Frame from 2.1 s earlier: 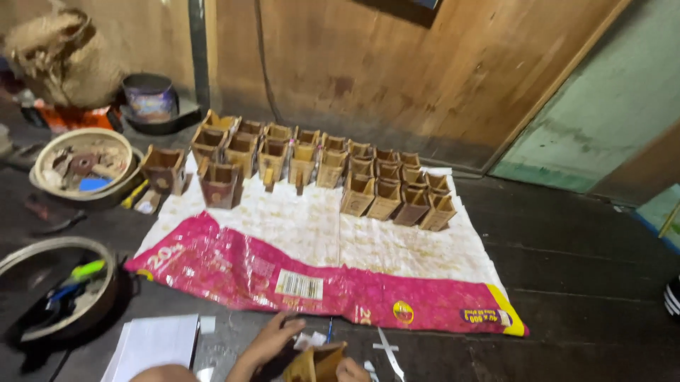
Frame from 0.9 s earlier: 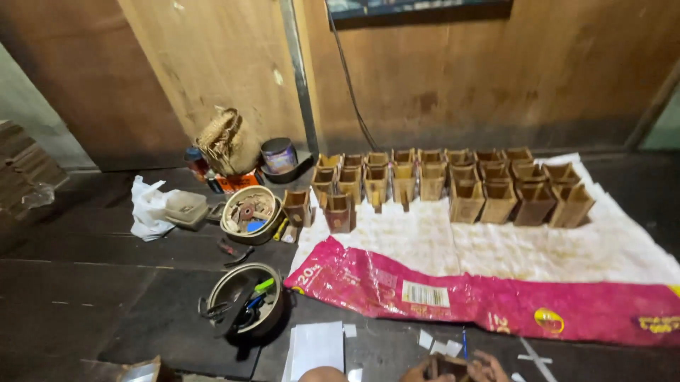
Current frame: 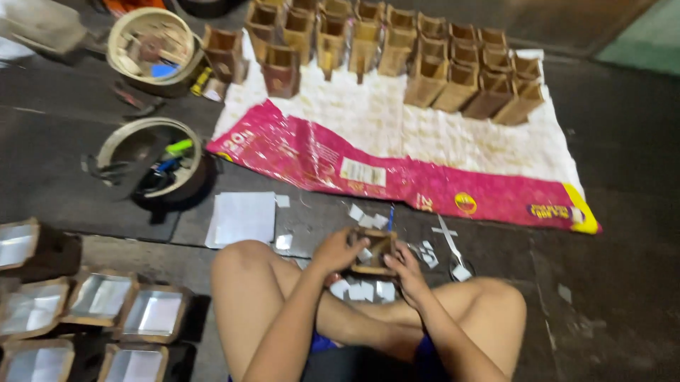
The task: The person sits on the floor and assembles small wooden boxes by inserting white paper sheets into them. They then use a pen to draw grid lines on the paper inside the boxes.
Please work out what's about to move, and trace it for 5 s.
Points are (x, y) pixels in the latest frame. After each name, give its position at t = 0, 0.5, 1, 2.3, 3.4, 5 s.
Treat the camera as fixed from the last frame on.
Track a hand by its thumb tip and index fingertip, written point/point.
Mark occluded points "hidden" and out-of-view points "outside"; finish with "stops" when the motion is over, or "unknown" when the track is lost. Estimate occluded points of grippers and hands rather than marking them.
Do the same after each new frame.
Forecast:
small wooden box: (372, 251) (362, 251) (345, 227) (346, 227) (359, 235) (352, 224)
left hand: (367, 240)/(354, 233) (358, 230)/(350, 226) (338, 213)/(322, 214) (337, 210)/(324, 211) (350, 220)/(337, 219) (259, 212)/(258, 201)
right hand: (386, 256)/(392, 242) (398, 251)/(389, 248) (371, 272)/(366, 258) (373, 267)/(368, 262) (393, 279)/(399, 262) unknown

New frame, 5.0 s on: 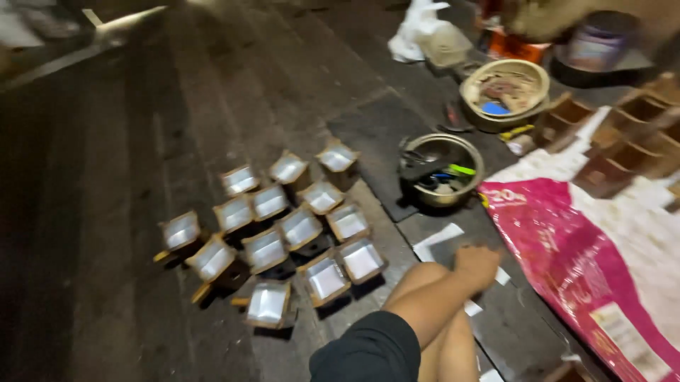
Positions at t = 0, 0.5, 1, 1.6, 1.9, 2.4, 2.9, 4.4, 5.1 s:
small wooden box: (568, 372) (544, 380) outside outside stops
left hand: (488, 271)/(494, 263) (534, 342)/(547, 333) outside outside/(602, 347) (590, 378)/(590, 312) outside/(569, 368) outside/(569, 378) outside outside/(555, 380)

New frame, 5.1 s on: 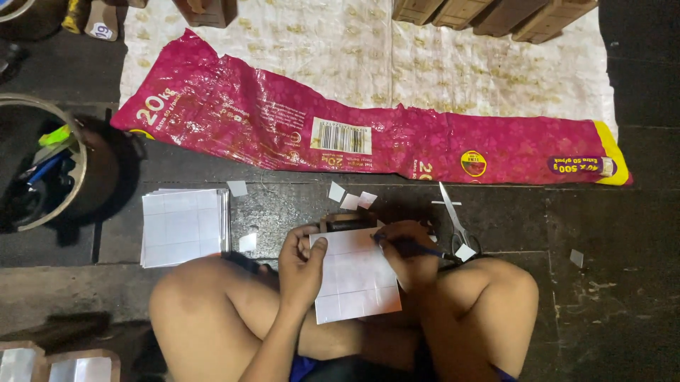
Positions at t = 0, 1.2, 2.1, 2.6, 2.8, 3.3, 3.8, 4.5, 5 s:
blue pen: (412, 245) (414, 242) (414, 243) (414, 239) (414, 239) (412, 236) (412, 236) (424, 235) (425, 244)
left hand: (320, 242)/(314, 231) (318, 242)/(317, 235) (317, 242)/(317, 236) (317, 242)/(317, 235) (317, 243)/(317, 234) (316, 240)/(315, 234) (317, 240)/(316, 236) (310, 232)/(310, 231) (332, 225)/(332, 203)
right hand: (380, 242)/(388, 240) (381, 238)/(388, 236) (381, 238)/(387, 234) (382, 237)/(386, 232) (382, 237)/(387, 233) (383, 235)/(386, 231) (380, 236)/(386, 232) (396, 231)/(402, 227) (393, 236)/(401, 236)

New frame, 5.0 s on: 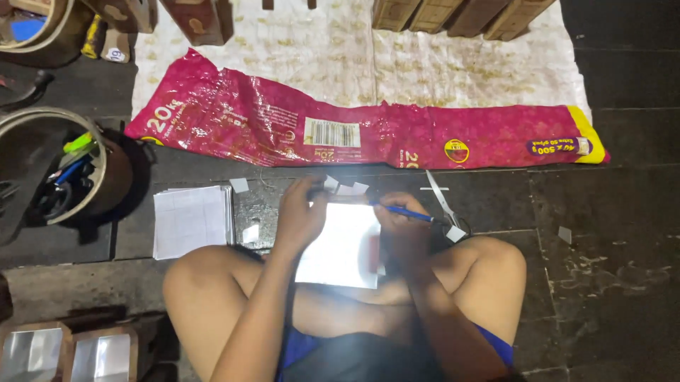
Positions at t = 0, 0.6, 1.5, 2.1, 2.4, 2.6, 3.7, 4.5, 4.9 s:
small wooden box: (346, 199) (337, 227) (335, 235) (343, 210) stops
white sheet with grid lines: (340, 244) (412, 219) (388, 236) (361, 255) (350, 256) stops
blue pen: (409, 213) (483, 212) (457, 214) (416, 216) (402, 216) (407, 217) (398, 219) stops
left hand: (323, 198)/(323, 182) (330, 236)/(300, 205) (331, 247)/(320, 226) (313, 226)/(312, 222) (324, 230)/(317, 219) (317, 226)/(316, 220) stops
right hand: (380, 209)/(387, 208) (460, 197)/(469, 200) (429, 206)/(437, 205) (387, 215)/(397, 213) (375, 216)/(381, 212) (376, 214)/(383, 211) (372, 217)/(377, 216) stops

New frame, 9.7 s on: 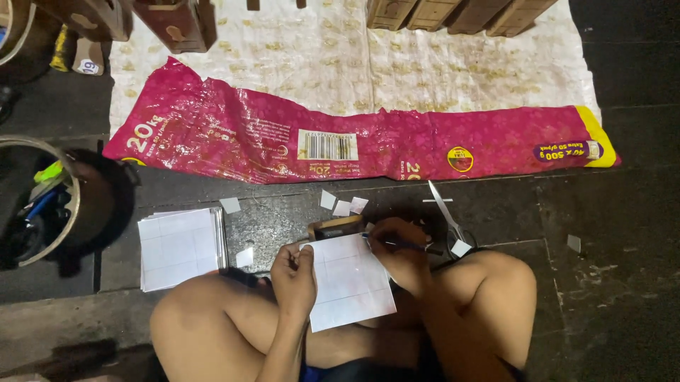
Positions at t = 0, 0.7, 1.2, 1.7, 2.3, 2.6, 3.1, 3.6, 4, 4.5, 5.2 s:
white sheet with grid lines: (348, 281) (348, 281) (349, 279) (351, 281) (352, 278) (352, 277) (352, 277) (352, 277) (352, 277) (350, 276) (353, 245)
blue pen: (404, 243) (403, 242) (423, 234) (358, 241) (354, 237) (355, 237) (356, 237) (356, 237) (358, 234) (374, 224) (425, 267)
left hand: (306, 250)/(311, 248) (306, 250)/(308, 248) (308, 250)/(310, 248) (311, 242)/(312, 241) (312, 239)/(314, 238) (312, 240)/(313, 237) (310, 239)/(313, 238) (311, 239)/(313, 239) (311, 239)/(313, 239) (311, 240)/(313, 239) (313, 247)/(297, 230)
right hand: (373, 243)/(373, 239) (374, 242)/(374, 238) (391, 229)/(400, 224) (325, 250)/(332, 247) (324, 243)/(328, 241) (325, 241)/(329, 241) (322, 243)/(329, 242) (323, 244)/(330, 243) (326, 241)/(330, 239) (345, 219)/(353, 218) (393, 264)/(388, 259)

